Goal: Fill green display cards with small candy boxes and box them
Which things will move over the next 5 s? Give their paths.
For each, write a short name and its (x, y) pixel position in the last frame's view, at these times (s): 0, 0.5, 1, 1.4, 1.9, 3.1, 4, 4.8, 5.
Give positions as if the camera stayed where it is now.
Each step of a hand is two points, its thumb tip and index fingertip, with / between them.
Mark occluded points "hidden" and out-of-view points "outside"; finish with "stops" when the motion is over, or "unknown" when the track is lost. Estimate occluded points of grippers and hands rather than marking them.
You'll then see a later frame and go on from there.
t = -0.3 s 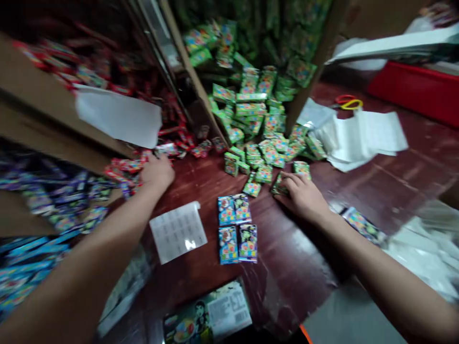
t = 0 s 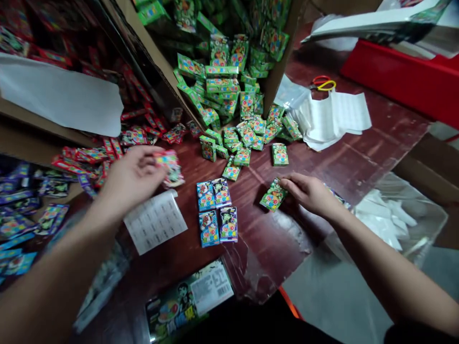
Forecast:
green display card: (190, 301) (190, 301) (190, 301) (162, 314) (201, 294) (202, 291) (194, 299) stops
red candy box: (169, 168) (269, 258) (276, 235) (277, 249) (245, 291) hidden hidden hidden hidden
green candy box: (273, 196) (292, 241) (313, 248) (305, 263) (258, 313) (211, 324) hidden hidden hidden
left hand: (170, 170)/(164, 155) (268, 258)/(264, 238) (289, 243)/(264, 227) (259, 278)/(242, 245) (207, 336)/(204, 284) (197, 333)/(192, 285) (157, 298)/(153, 276) (152, 280)/(161, 274) (155, 290)/(162, 277)
right hand: (283, 184)/(278, 184) (298, 251)/(280, 218) (313, 257)/(305, 216) (295, 283)/(287, 224) (258, 315)/(237, 275) (242, 320)/(215, 283) (175, 275)/(176, 256) (165, 272)/(174, 267) (174, 273)/(179, 273)

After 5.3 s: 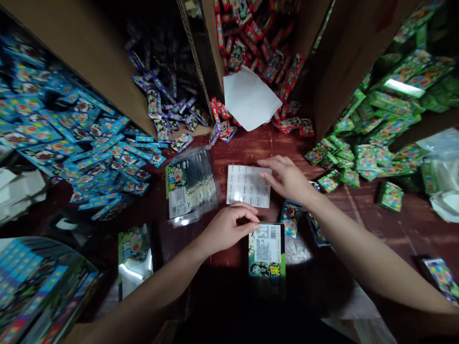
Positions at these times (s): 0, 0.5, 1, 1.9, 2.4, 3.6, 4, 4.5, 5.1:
green display card: (266, 253) (261, 254) (263, 255) (269, 261) (251, 212) (264, 273) (268, 279) (270, 284) (208, 274)
left hand: (260, 226)/(261, 225) (249, 219)/(249, 219) (250, 219)/(249, 220) (262, 233)/(262, 228) (227, 225)/(214, 199) (254, 241)/(256, 232) (262, 242)/(261, 243) (268, 255)/(267, 251) (178, 242)/(182, 235)
right hand: (262, 176)/(257, 165) (249, 181)/(250, 182) (255, 174)/(245, 161) (272, 230)/(266, 204) (309, 243)/(336, 209) (286, 246)/(298, 209) (285, 246)/(302, 202) (286, 266)/(285, 258) (226, 235)/(216, 212)

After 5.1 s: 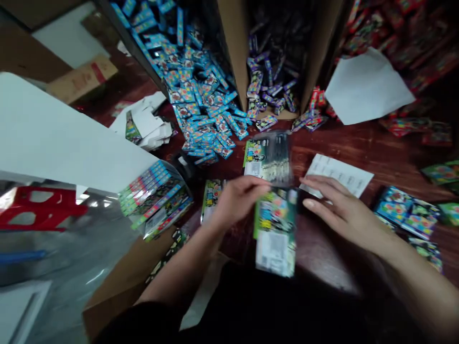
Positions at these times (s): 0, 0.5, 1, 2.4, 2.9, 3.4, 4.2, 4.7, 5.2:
green display card: (276, 230) (211, 209) (219, 198) stops
green display card: hidden hidden (324, 228) (323, 226) (313, 234) (312, 227) (322, 240) (325, 235) (326, 233)
blue candy box: (376, 224) (376, 224) (376, 224) (376, 224) (373, 224) (358, 253) (369, 260) hidden hidden
purple candy box: (426, 254) (426, 254) (426, 254) (424, 253) (391, 242) (380, 269) (394, 275) (361, 255) hidden
left hand: (269, 190)/(269, 188) (223, 171)/(222, 171) (329, 227)/(339, 212) (301, 238)/(340, 221) (318, 260)/(344, 234) (317, 253)/(339, 223) (326, 262)/(350, 234) (332, 263)/(355, 232) (348, 132)/(343, 126)
right hand: (310, 203)/(302, 181) (267, 191)/(260, 184) (351, 212)/(355, 189) (439, 282)/(448, 235) (378, 248)/(404, 215) (367, 283)/(370, 245) (386, 290)/(381, 246) (375, 287)/(382, 246) outside

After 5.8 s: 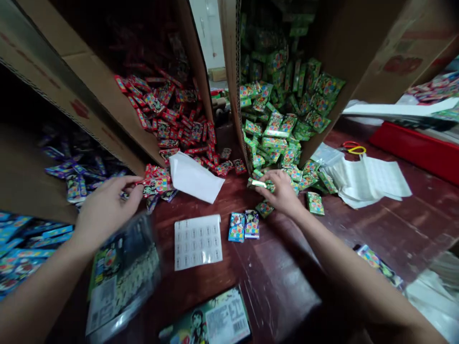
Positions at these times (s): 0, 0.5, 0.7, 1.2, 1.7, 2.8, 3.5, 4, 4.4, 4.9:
green display card: (207, 323) (207, 323) (207, 323) (207, 323) (213, 330) (226, 337) (229, 319) (232, 339) (230, 341) outside
red candy box: (133, 188) (275, 300) (279, 298) (279, 299) (281, 300) hidden hidden hidden hidden hidden
green candy box: (260, 184) (296, 283) (297, 284) (316, 268) (303, 290) (276, 328) (267, 307) hidden hidden hidden
left hand: (144, 184)/(144, 181) (285, 303)/(279, 260) (288, 321)/(273, 256) (284, 318)/(276, 259) outside/(255, 268) outside/(238, 311) outside/(233, 292) (221, 300)/(217, 269) (214, 298)/(212, 284) (211, 298)/(215, 297)
right hand: (260, 188)/(262, 182) (316, 324)/(305, 266) (304, 314)/(291, 252) (322, 269)/(303, 252) (305, 321)/(291, 247) outside/(267, 305) (284, 341)/(254, 291) (241, 298)/(233, 284) (238, 287)/(236, 276) (233, 293)/(234, 289)

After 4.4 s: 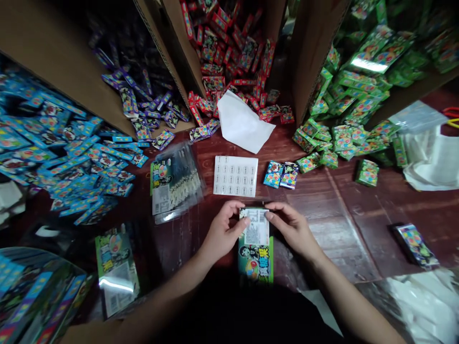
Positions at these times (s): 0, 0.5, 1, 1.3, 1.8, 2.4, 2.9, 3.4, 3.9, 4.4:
green display card: (256, 246) (255, 250) (250, 243) (241, 233) (236, 225) (232, 226) (235, 230) (254, 247) (240, 265) (227, 236)
left hand: (248, 216)/(245, 208) (249, 214)/(250, 215) (248, 210)/(249, 213) (245, 213)/(246, 213) (240, 209)/(240, 211) (238, 209)/(240, 209) (239, 208)/(241, 210) (249, 219)/(250, 215) (246, 238)/(242, 219) (220, 226)/(186, 185)
right hand: (269, 215)/(267, 207) (269, 216)/(267, 215) (270, 214)/(267, 216) (260, 203)/(256, 202) (221, 160)/(219, 161) (220, 170)/(221, 170) (221, 171)/(207, 147) (260, 216)/(256, 173) (253, 231)/(259, 189) (272, 228)/(291, 190)

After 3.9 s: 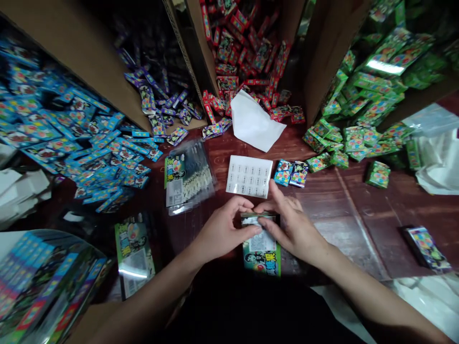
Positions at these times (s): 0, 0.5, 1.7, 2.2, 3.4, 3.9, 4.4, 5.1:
green display card: (261, 246) (255, 216) (255, 274) (249, 278) (267, 258) (262, 258) stops
blue candy box: hidden hidden (265, 269) (253, 274) hidden hidden hidden hidden
purple candy box: hidden hidden (284, 267) (272, 274) hidden hidden hidden hidden
red candy box: hidden hidden (243, 272) (233, 277) hidden hidden hidden hidden
green candy box: hidden hidden (222, 277) (217, 286) hidden hidden hidden hidden
left hand: (258, 229)/(254, 212) (235, 216)/(204, 177) (209, 286)/(214, 291) (208, 296)/(228, 272) (254, 225)/(255, 221) (257, 222)/(254, 221) (254, 231)/(251, 228) (262, 229)/(266, 224)
right hand: (265, 223)/(273, 183) (283, 222)/(301, 186) (275, 232)/(267, 217) (207, 231)/(199, 214) (285, 229)/(302, 196) (276, 226)/(296, 186) (287, 228)/(282, 199) (273, 226)/(271, 217)

